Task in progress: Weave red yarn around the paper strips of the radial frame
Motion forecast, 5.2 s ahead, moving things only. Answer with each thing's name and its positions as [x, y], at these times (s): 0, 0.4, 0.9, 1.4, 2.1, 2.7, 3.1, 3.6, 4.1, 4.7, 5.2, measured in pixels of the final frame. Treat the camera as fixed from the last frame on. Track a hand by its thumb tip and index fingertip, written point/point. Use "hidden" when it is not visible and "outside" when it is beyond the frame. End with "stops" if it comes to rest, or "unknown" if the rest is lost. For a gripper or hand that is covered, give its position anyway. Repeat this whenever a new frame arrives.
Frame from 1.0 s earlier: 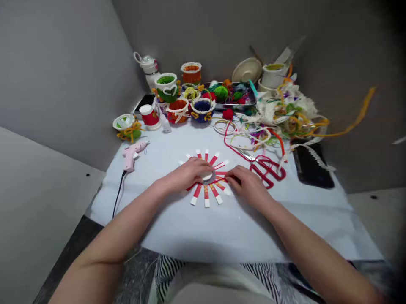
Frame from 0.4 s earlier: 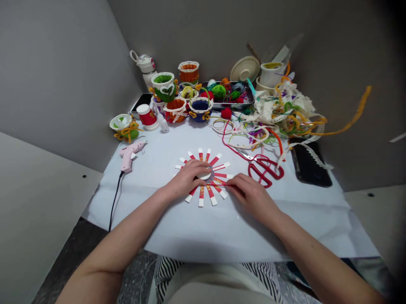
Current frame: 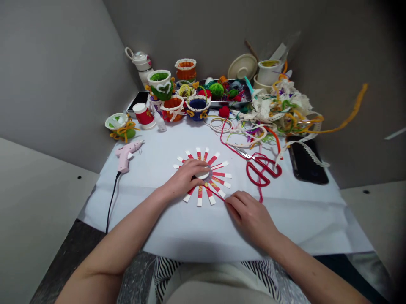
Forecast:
red yarn: [224, 200] [224, 178] [216, 167] [223, 181] [229, 190] [218, 165] [218, 166] [224, 191] [226, 188] [225, 192] [223, 201]
left hand: [206, 181]/[211, 171] [205, 181]/[211, 171] [207, 183]/[212, 173] [202, 181]/[214, 176] [201, 180]/[213, 175] [199, 180]/[213, 174] [209, 180]/[207, 163] [199, 176]/[212, 170] stops
right hand: [228, 201]/[225, 203] [227, 176]/[227, 181] [219, 166]/[219, 170] [227, 181]/[224, 184] [234, 190]/[230, 193] [220, 165]/[219, 168] [220, 165]/[219, 168] [229, 193]/[224, 194] [231, 186]/[227, 189] [234, 195]/[226, 194] [228, 202]/[223, 204]

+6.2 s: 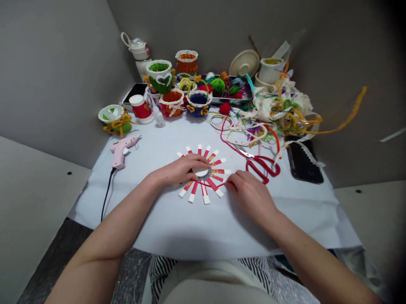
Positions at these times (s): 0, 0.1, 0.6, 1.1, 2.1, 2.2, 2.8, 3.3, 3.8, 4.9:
red yarn: [225, 182] [222, 175] [218, 165] [218, 180] [224, 179] [220, 171] [218, 165] [223, 192] [227, 188] [215, 167]
right hand: [230, 180]/[229, 187] [227, 173]/[226, 179] [221, 165]/[221, 170] [223, 180]/[218, 181] [227, 177]/[225, 181] [224, 170]/[222, 174] [222, 165]/[219, 169] [230, 195]/[223, 195] [235, 191]/[227, 191] [220, 170]/[216, 168]

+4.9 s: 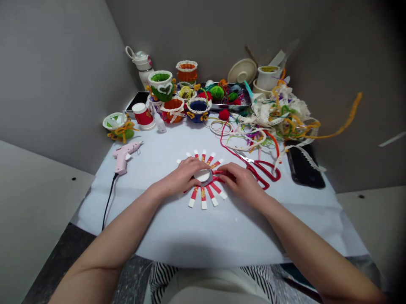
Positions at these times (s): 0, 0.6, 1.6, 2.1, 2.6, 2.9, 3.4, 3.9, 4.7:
red yarn: [215, 172] [222, 208] [220, 171] [224, 188] [228, 196] [222, 176] [219, 170] [218, 174] [228, 188]
right hand: [220, 175]/[216, 173] [228, 212]/[222, 213] [223, 172]/[220, 175] [231, 189]/[224, 190] [237, 199]/[228, 199] [225, 174]/[223, 178] [221, 169]/[221, 173] [220, 173]/[220, 177] [232, 190]/[228, 191]

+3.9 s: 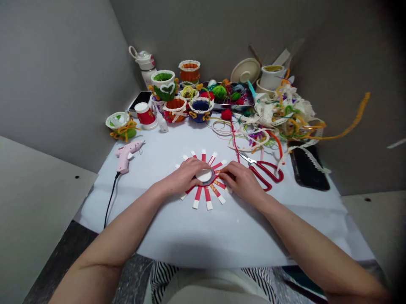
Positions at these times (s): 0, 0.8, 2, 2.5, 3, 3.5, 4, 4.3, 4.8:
red yarn: [219, 174] [229, 189] [221, 170] [221, 171] [228, 195] [228, 202] [220, 170] [220, 169] [221, 178]
right hand: [221, 173]/[221, 177] [234, 190]/[230, 191] [223, 168]/[221, 172] [223, 170]/[220, 173] [236, 198]/[227, 199] [236, 206]/[227, 206] [223, 169]/[222, 174] [223, 169]/[220, 173] [226, 177]/[221, 180]

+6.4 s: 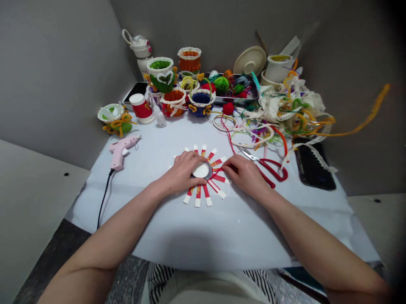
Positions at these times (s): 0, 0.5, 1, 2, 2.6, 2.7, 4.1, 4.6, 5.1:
red yarn: [222, 167] [224, 192] [228, 192] [220, 169] [221, 201] [218, 204] [220, 174] [217, 201] [222, 191]
left hand: [206, 181]/[207, 162] [196, 177]/[208, 168] [197, 178]/[208, 169] [202, 176]/[209, 162] [196, 176]/[208, 165] stops
right hand: [224, 166]/[225, 170] [232, 194]/[225, 194] [236, 196]/[229, 197] [223, 168]/[221, 172] [226, 200]/[227, 209] [225, 203]/[227, 214] [224, 174]/[219, 176] [222, 200]/[221, 206] [227, 191]/[225, 197]

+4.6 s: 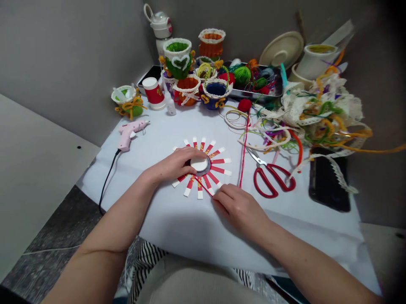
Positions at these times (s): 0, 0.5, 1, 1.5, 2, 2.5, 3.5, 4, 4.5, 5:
red yarn: [213, 197] [219, 188] [220, 171] [216, 182] [210, 201] [217, 184] [220, 179] [212, 206] [221, 186] [220, 175]
left hand: [198, 169]/[210, 159] [198, 169]/[209, 159] [200, 175]/[209, 161] [195, 170]/[207, 160] [196, 170]/[206, 160] [195, 170]/[206, 162] [194, 173]/[208, 163] [195, 175]/[207, 164] [193, 175]/[207, 165] [196, 180]/[209, 168]
right hand: [217, 197]/[215, 203] [224, 190]/[222, 195] [222, 169]/[221, 173] [220, 183]/[216, 184] [215, 205]/[216, 209] [221, 182]/[222, 185] [226, 183]/[220, 185] [216, 208]/[216, 213] [224, 183]/[225, 188] [222, 175]/[224, 180]

